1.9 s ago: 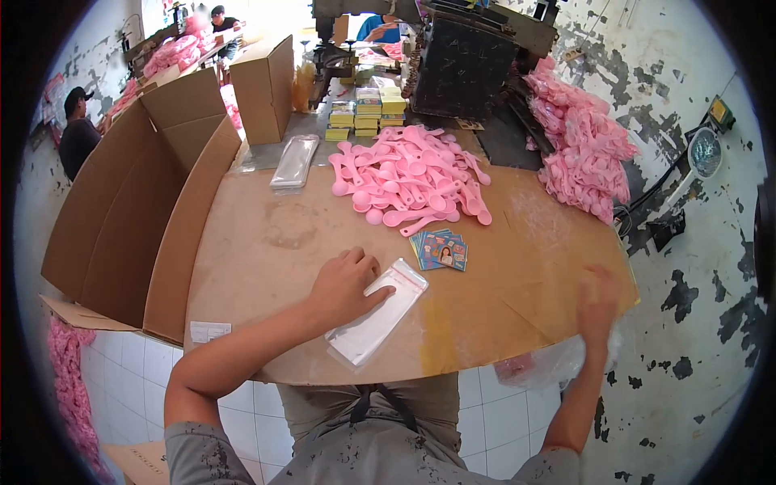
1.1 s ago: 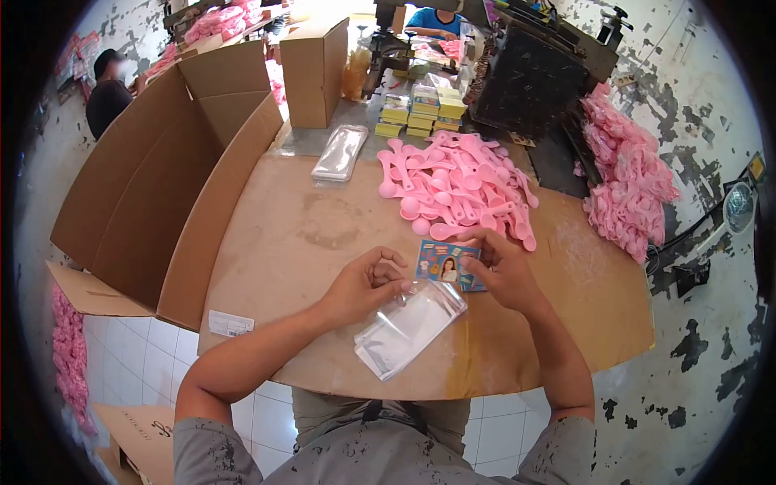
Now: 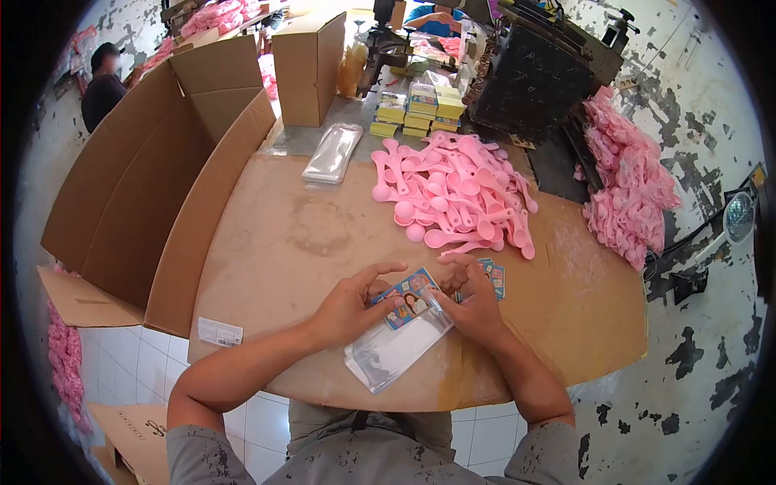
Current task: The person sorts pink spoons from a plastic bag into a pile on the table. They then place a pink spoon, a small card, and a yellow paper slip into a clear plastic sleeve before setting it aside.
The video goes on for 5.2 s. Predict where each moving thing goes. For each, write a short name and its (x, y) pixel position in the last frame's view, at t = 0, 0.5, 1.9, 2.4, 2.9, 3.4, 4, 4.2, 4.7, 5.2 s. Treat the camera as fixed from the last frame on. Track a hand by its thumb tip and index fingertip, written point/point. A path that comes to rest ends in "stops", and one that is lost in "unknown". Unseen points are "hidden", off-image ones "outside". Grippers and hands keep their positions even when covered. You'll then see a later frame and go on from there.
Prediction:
blue printed card with yellow back: (406, 298) (386, 321) (386, 350) (386, 349) (386, 349) (384, 350) (392, 324) (400, 324) (403, 317) (407, 320)
clear plastic sleeve: (398, 312) (382, 323) (394, 342) (399, 335) (387, 344) (388, 345) (393, 324) (400, 326) (403, 319) (407, 322)
pink plastic spoon: hidden hidden (382, 347) (407, 356) hidden hidden (391, 351) (392, 352) (401, 346) (407, 351)
left hand: (398, 303)/(404, 267) (398, 304)/(406, 282) (405, 318)/(416, 303) (409, 347)/(422, 303) (396, 315)/(404, 282) (398, 315)/(407, 276) (392, 286)/(401, 277) (394, 294)/(405, 283) stops
right hand: (433, 287)/(431, 272) (504, 223)/(507, 212) (432, 308)/(423, 303) (453, 304)/(450, 292) (418, 289)/(417, 277) (466, 260)/(467, 254) (557, 269)/(565, 244) (424, 305)/(419, 283) (427, 294)/(422, 286) (431, 298)/(424, 290)

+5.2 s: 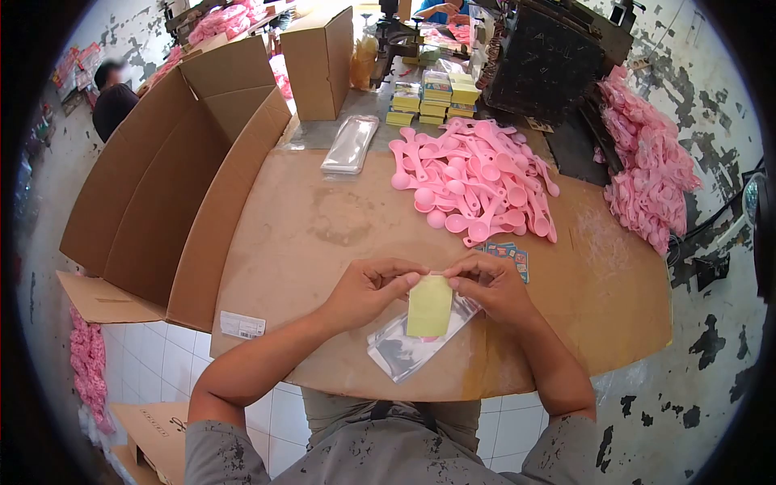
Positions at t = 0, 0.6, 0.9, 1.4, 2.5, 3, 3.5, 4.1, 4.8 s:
blue printed card with yellow back: (429, 306) (429, 294) (409, 244) hidden hidden hidden hidden hidden hidden
clear plastic sleeve: (429, 308) (429, 297) (409, 244) hidden hidden hidden hidden hidden hidden
blue printed card with yellow back: (515, 264) (515, 264) (511, 265) (504, 267) (456, 296) (444, 288) (452, 241) (421, 284) (404, 299)
clear plastic sleeve: hidden (419, 338) (419, 338) (419, 338) (389, 308) (377, 281) (367, 296) (394, 302) (386, 299)
pink plastic spoon: hidden hidden hidden hidden hidden hidden hidden (485, 218) (475, 235)
left hand: (412, 279)/(425, 269) (412, 272)/(423, 258) (389, 254)/(392, 231) (428, 304)/(425, 285) (407, 267)/(407, 264) (395, 251)/(396, 235) (403, 266)/(402, 238) (417, 289)/(423, 257) (413, 279)/(421, 260)
right hand: (453, 284)/(446, 275) (447, 300)/(439, 276) (473, 272)/(469, 251) (510, 273)/(515, 249) (458, 299)/(453, 281) (449, 292)/(451, 270) (464, 243)/(464, 218) (438, 273)/(438, 260) (474, 237)/(486, 197)

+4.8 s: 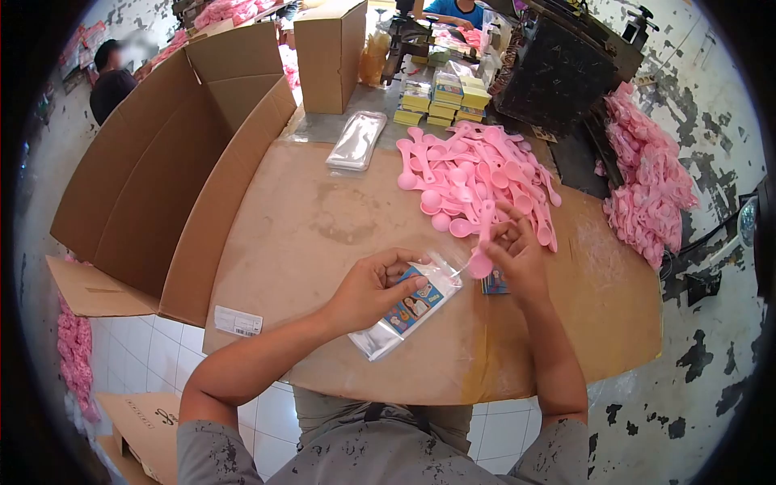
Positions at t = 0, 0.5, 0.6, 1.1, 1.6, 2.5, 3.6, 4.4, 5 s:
blue printed card with yellow back: (411, 302) (413, 315) (411, 315) (405, 333) (434, 327) (413, 327) (421, 313) (428, 306) (431, 307)
clear plastic sleeve: (406, 304) (404, 320) (404, 319) (403, 324) (421, 315) (411, 324) (421, 313) (428, 308) (432, 310)
pink plastic spoon: (484, 241) (453, 261) (446, 272) (408, 329) (430, 315) hidden (410, 345) (418, 337) (423, 339)
left hand: (421, 282)/(429, 264) (426, 293)/(434, 278) (427, 288)/(434, 274) (425, 290)/(436, 267) (432, 313)/(443, 270) (421, 293)/(428, 268) (418, 282)/(425, 272) (417, 281)/(423, 270) (410, 287)/(423, 276)
right hand: (482, 243)/(495, 204) (455, 267)/(476, 220) (450, 271)/(472, 231) (453, 307)/(456, 295) (452, 293)/(451, 276) (594, 270)/(589, 269) (445, 289)/(440, 274) (457, 285)/(450, 277) (462, 288)/(455, 279)

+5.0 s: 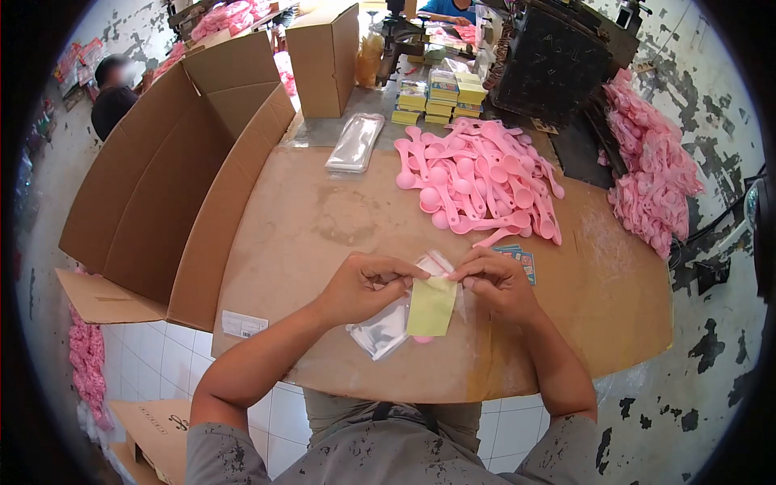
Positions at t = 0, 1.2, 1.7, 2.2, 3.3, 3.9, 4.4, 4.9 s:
blue printed card with yellow back: (432, 306) (301, 161) hidden hidden hidden hidden hidden hidden
clear plastic sleeve: (432, 308) (307, 163) hidden hidden hidden hidden hidden hidden
pink plastic spoon: (423, 337) (348, 173) hidden hidden hidden hidden hidden hidden
blue printed card with yellow back: (521, 267) (521, 267) (521, 267) (521, 267) (453, 263) (442, 285) (410, 295) (407, 285)
clear plastic sleeve: hidden (405, 307) (405, 307) (405, 307) (410, 286) (410, 309) (399, 304) (395, 296)
left hand: (410, 286)/(422, 275) (295, 179)/(302, 169) (419, 289)/(412, 248) (411, 278)/(407, 262) (412, 269)/(408, 251) (422, 290)/(423, 257) (419, 282)/(425, 254) (414, 269)/(418, 245)
right hand: (463, 286)/(455, 277) (478, 258)/(470, 253) (632, 254)/(631, 240) (592, 261)/(592, 243) (471, 266)/(463, 245) (454, 275)/(454, 253) (473, 225)/(473, 207) (500, 230)/(490, 228)

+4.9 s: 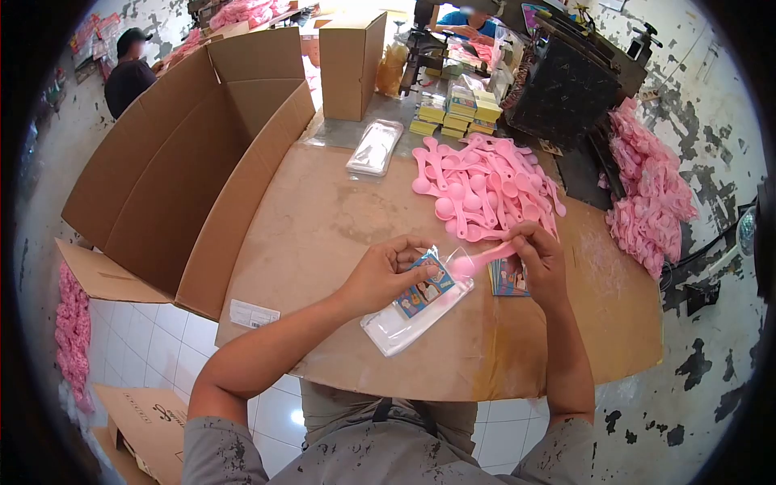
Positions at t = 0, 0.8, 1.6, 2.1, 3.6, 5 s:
blue printed card with yellow back: (423, 285) (417, 290) (412, 326) (451, 297) (427, 309) (447, 295)
clear plastic sleeve: (413, 295) (409, 298) (414, 316) (436, 288) (427, 309) (446, 296)
pink plastic spoon: (483, 258) (469, 261) (419, 321) (443, 307) (412, 338) (434, 324)
left hand: (434, 269)/(437, 248) (434, 274)/(438, 261) (443, 302)/(454, 288) (447, 303)/(462, 262) (433, 280)/(438, 263) (432, 271)/(435, 264)
right hand: (514, 239)/(506, 236) (507, 258)/(503, 255) (453, 295)/(437, 269) (467, 265)/(463, 237) (623, 272)/(628, 250) (467, 272)/(461, 266)

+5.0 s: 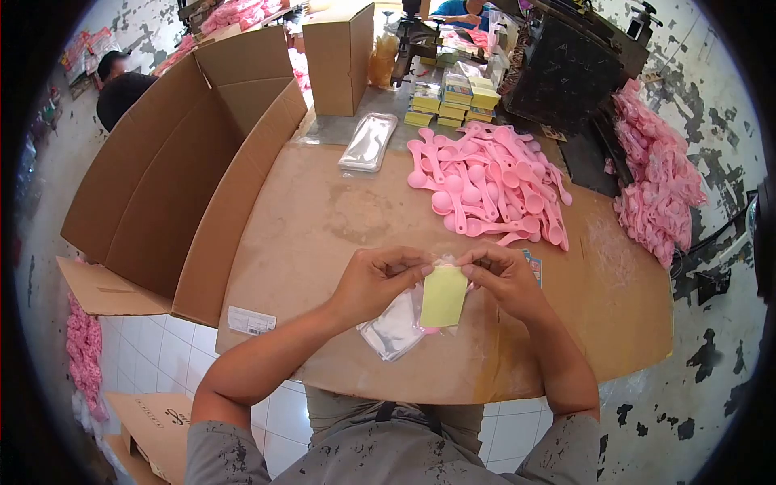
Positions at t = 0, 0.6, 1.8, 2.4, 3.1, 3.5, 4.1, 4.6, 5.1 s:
blue printed card with yellow back: (444, 296) (446, 297) (212, 155) hidden hidden hidden hidden hidden hidden
clear plastic sleeve: (443, 297) (446, 300) (212, 155) hidden hidden hidden hidden hidden hidden
blue printed card with yellow back: (531, 268) (531, 268) (521, 273) (510, 267) (483, 267) (457, 297) (421, 304) (419, 302) (420, 312)
pink plastic spoon: hidden hidden hidden hidden hidden hidden (498, 248) (481, 266) (472, 283)
left hand: (427, 271)/(430, 264) (419, 278)/(428, 266) (415, 271)/(411, 251) (418, 279)/(416, 270) (432, 285)/(431, 256) (437, 299)/(445, 264) (430, 284)/(436, 258) (431, 278)/(438, 257) (436, 291)/(442, 278)
right hand: (465, 271)/(459, 265) (472, 275)/(464, 267) (527, 272)/(528, 252) (522, 268)/(523, 256) (494, 258)/(489, 242) (467, 286)/(457, 271) (490, 254)/(487, 242) (493, 263)/(489, 255) (485, 268)/(479, 260)

